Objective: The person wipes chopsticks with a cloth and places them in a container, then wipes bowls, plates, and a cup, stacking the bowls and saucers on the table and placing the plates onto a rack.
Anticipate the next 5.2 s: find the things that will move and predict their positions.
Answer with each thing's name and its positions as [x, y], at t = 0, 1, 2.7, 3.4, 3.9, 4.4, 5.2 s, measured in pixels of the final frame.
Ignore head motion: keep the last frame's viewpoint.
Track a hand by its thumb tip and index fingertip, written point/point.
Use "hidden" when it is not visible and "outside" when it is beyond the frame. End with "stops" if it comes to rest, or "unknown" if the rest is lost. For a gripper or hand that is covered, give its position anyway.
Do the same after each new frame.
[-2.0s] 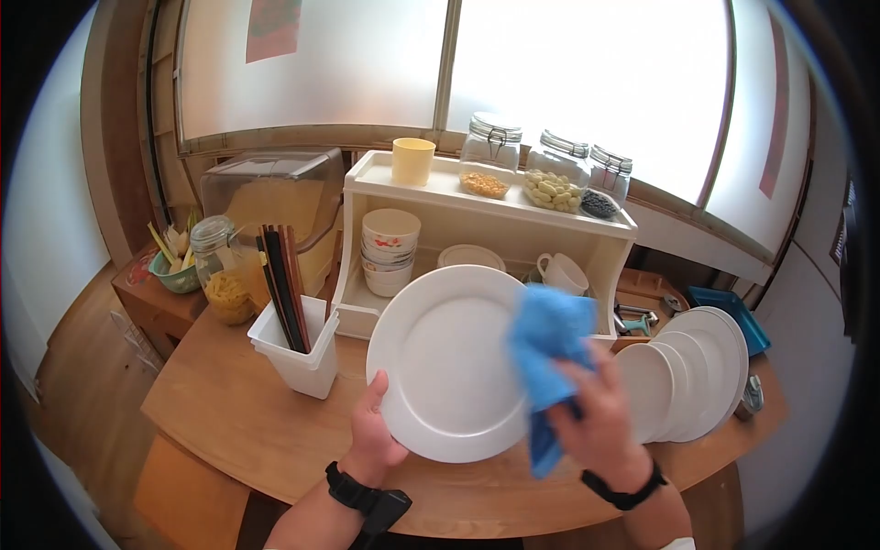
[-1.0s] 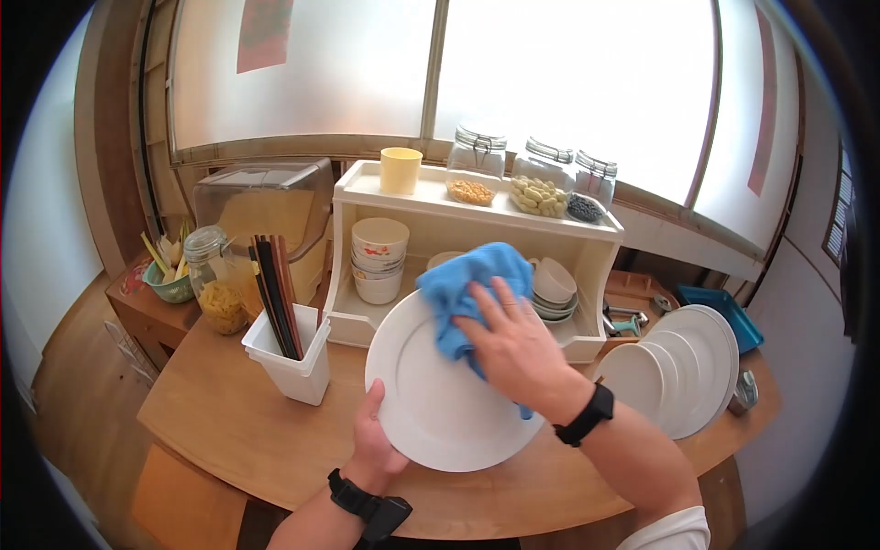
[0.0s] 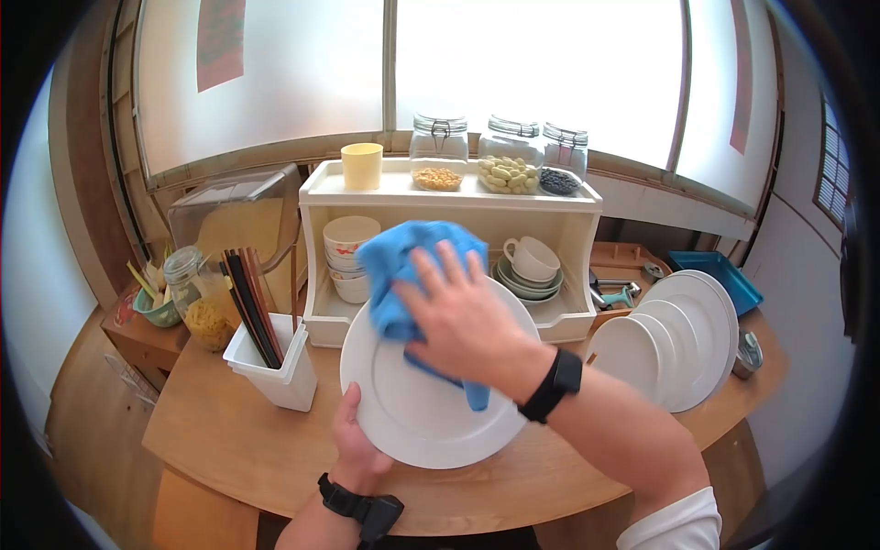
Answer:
large white plate: [437, 374] [493, 369] [433, 375] [424, 387] [430, 388] [465, 393] [462, 411]
blue cloth: [415, 275] [603, 404] [527, 475] [541, 456] [587, 433] [605, 450] [607, 436]
left hand: [352, 380]/[391, 359] [406, 433]/[415, 373] [368, 499]/[374, 442] [361, 495]/[373, 451] [323, 469]/[352, 432] [299, 485]/[322, 416] [320, 458]/[347, 419]
right hand: [416, 342]/[406, 281] [580, 410]/[568, 374] [515, 453]/[518, 427] [541, 444]/[534, 417] [544, 460]/[546, 423] [582, 448]/[586, 388] [581, 445]/[586, 385]

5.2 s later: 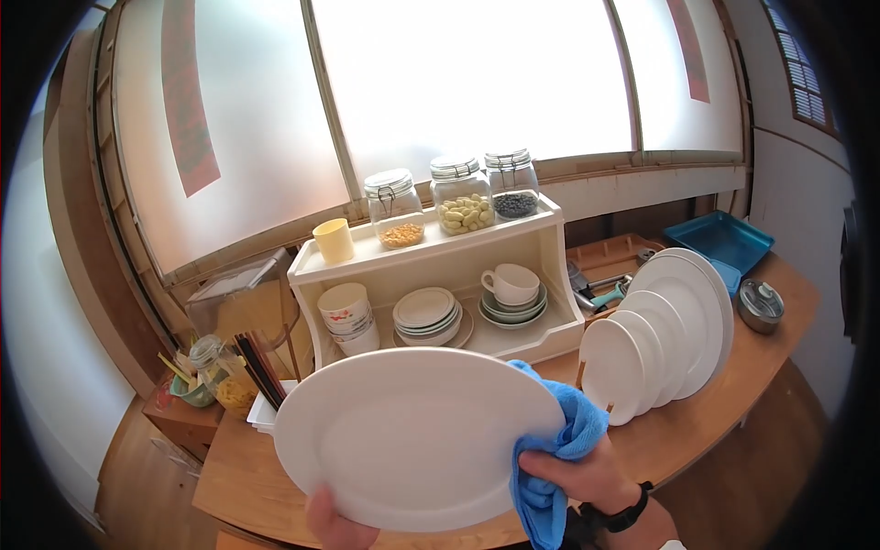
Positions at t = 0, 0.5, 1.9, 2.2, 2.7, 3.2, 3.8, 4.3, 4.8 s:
large white plate: [419, 437] [416, 397] [419, 476] [434, 465] [382, 469] [373, 457] [538, 446] [839, 255] [768, 293]
blue cloth: [555, 447] [492, 493] [465, 447] [365, 482] [499, 478] [509, 485] [533, 478] [548, 473] [541, 467]
left hand: [315, 485]/[344, 456] [341, 476]/[371, 444] [360, 533]/[383, 510] [333, 524]/[358, 496] [303, 523]/[331, 491] [282, 507]/[318, 473] [459, 521]/[493, 479] [571, 500]/[581, 475] [558, 484]/[566, 474]
right hand: [524, 458]/[528, 401] [482, 481]/[485, 456] [467, 460]/[437, 416] [400, 508]/[351, 471] [501, 492]/[490, 458] [500, 515]/[497, 454] [663, 494]/[669, 477] unknown

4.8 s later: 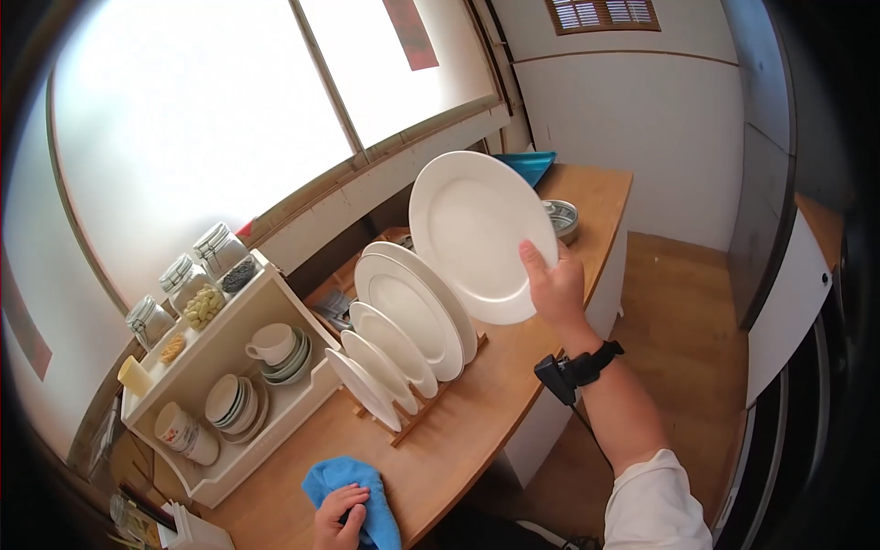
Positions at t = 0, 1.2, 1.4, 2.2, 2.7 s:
large white plate: [481, 238] [424, 250] [409, 251] [420, 258] hidden
left hand: [362, 507]/[367, 496] [355, 505]/[359, 497] [355, 511]/[356, 495] [352, 517]/[353, 504] [320, 501]/[307, 481]
right hand: [525, 242]/[524, 234] [433, 252]/[439, 245] [424, 256]/[427, 250] [428, 239]/[436, 251] [354, 527]/[316, 495]

